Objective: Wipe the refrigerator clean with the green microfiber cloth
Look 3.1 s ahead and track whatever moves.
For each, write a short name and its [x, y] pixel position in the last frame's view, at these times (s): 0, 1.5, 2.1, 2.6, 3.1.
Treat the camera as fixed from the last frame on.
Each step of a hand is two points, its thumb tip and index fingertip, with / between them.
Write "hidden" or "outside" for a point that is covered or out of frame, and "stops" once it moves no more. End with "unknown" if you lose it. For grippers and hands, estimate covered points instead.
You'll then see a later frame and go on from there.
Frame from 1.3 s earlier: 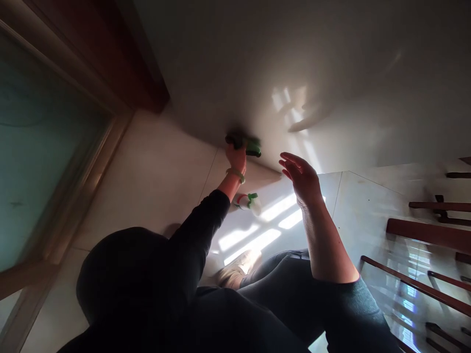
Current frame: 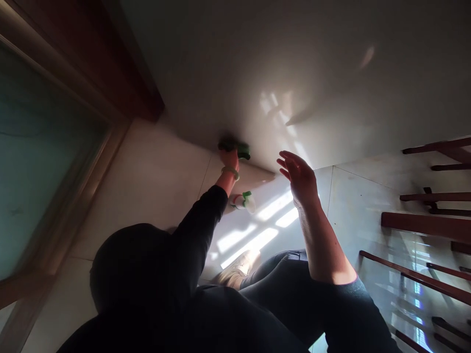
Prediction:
green microfiber cloth: [235, 149] [253, 141] [251, 135] [247, 141] [268, 138]
left hand: [237, 146]/[233, 145] [255, 135]/[249, 138] [251, 132]/[247, 132] [247, 139]/[241, 140] [270, 131]/[265, 133]

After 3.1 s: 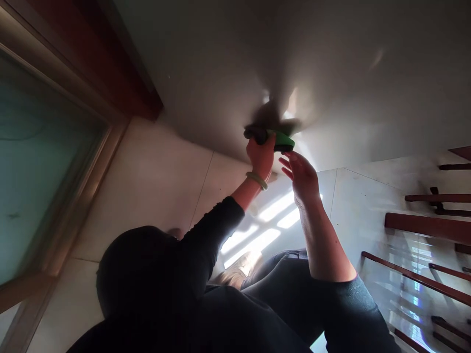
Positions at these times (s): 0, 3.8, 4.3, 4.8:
green microfiber cloth: [271, 139] hidden hidden [243, 156]
right hand: [290, 153]/[284, 150] [327, 147]/[310, 137] [333, 148]/[317, 136] [330, 148]/[326, 136]

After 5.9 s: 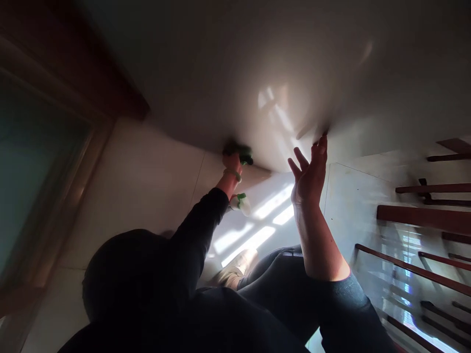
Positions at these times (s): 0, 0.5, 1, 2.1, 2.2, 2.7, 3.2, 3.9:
green microfiber cloth: hidden [254, 156] [281, 144] [175, 120] [166, 118] [147, 81] [172, 63] [123, 40]
right hand: [322, 146]/[323, 133] [327, 146]/[322, 135] [354, 155]/[347, 146] [330, 150]/[330, 145] [329, 151]/[330, 145] [329, 149]/[328, 144] [329, 150]/[330, 143] [326, 148]/[323, 143]

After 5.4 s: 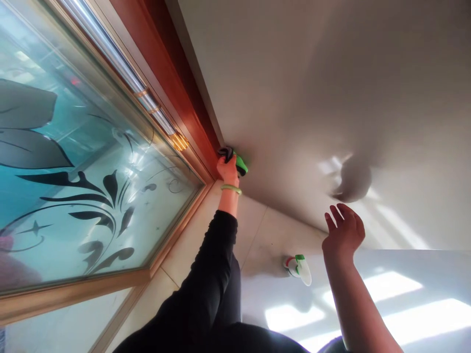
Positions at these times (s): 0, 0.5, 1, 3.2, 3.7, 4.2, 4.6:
green microfiber cloth: [234, 161] [236, 162] [235, 160] [239, 159] [231, 160] [229, 152] [228, 144]
right hand: [345, 210]/[342, 208] [345, 205]/[349, 205] [341, 205]/[345, 203] [370, 173]/[342, 191] [366, 173]/[339, 189] [365, 173]/[338, 189] [365, 174]/[335, 189]

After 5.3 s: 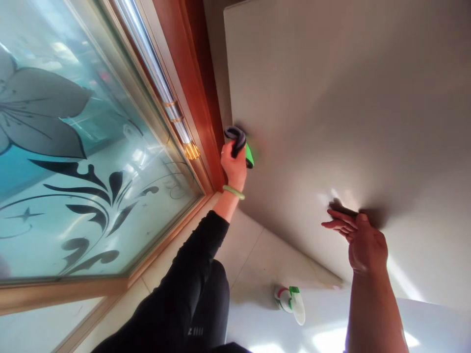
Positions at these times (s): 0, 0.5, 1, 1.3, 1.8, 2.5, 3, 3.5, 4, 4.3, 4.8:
green microfiber cloth: [240, 146] [248, 149] [248, 155] [241, 87] [244, 128] [273, 209] [276, 217] [269, 210] [274, 214] [266, 200] [307, 83]
left hand: [244, 146]/[241, 143] [245, 154]/[245, 150] [247, 156]/[245, 156] [240, 110]/[240, 101] [248, 131]/[246, 127] [270, 199]/[270, 198] [274, 196]/[273, 199] unknown
right hand: [359, 211]/[331, 217] [356, 212]/[328, 217] [354, 210]/[328, 217] [353, 210]/[325, 214] [352, 208]/[321, 210] [342, 206]/[310, 203] [296, 208]/[281, 213] [311, 212]/[285, 213] [282, 218]/[278, 207] [275, 228]/[267, 207] [325, 223]/[313, 200]

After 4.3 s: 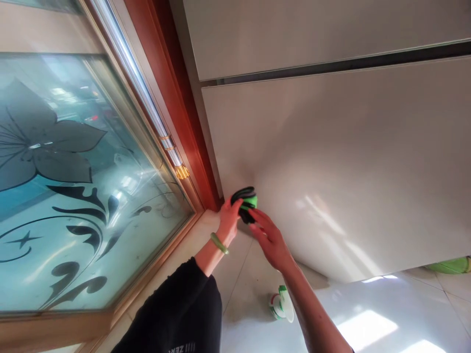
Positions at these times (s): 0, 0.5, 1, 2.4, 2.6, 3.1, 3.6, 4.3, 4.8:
green microfiber cloth: [245, 204] [255, 125] [214, 109] [219, 147] [228, 194] [248, 171] [244, 165] [263, 189] [284, 198]
left hand: [242, 192]/[240, 193] [285, 144]/[280, 119] [235, 122]/[225, 105] [224, 156]/[217, 143] [227, 194]/[223, 188] [255, 184]/[253, 172] [257, 178]/[254, 163] [271, 204]/[269, 193] [284, 216]/[288, 204]
right hand: [252, 224]/[247, 210] [282, 212]/[277, 199] [325, 210]/[307, 202] [299, 208]/[284, 205] [296, 209]/[283, 207] [299, 222]/[289, 222] [305, 238]/[296, 237] [333, 234]/[315, 226] [333, 235]/[318, 229]

